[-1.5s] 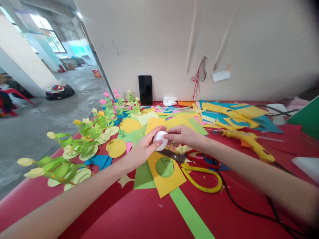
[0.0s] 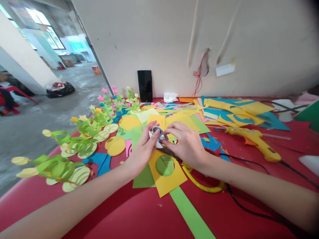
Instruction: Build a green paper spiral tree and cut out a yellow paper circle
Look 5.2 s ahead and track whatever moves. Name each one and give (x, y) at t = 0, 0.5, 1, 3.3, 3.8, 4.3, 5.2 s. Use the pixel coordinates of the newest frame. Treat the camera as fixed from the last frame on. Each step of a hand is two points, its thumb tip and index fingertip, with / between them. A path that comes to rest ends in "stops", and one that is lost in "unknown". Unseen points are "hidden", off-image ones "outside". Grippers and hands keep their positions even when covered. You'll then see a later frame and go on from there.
white earbud charging case: (158, 136) (165, 121) (166, 97) (168, 99) stops
small white earbud: hidden (178, 131) (186, 143) (195, 121) (163, 126) (158, 133) (158, 133)
left hand: (158, 129)/(158, 122) (165, 112)/(165, 110) (167, 93)/(164, 92) unknown
right hand: (163, 139)/(163, 138) (179, 133)/(178, 130) (185, 145)/(182, 144) (188, 125)/(190, 125) (160, 129)/(159, 127) (204, 144)/(203, 147) (215, 168)/(209, 171)

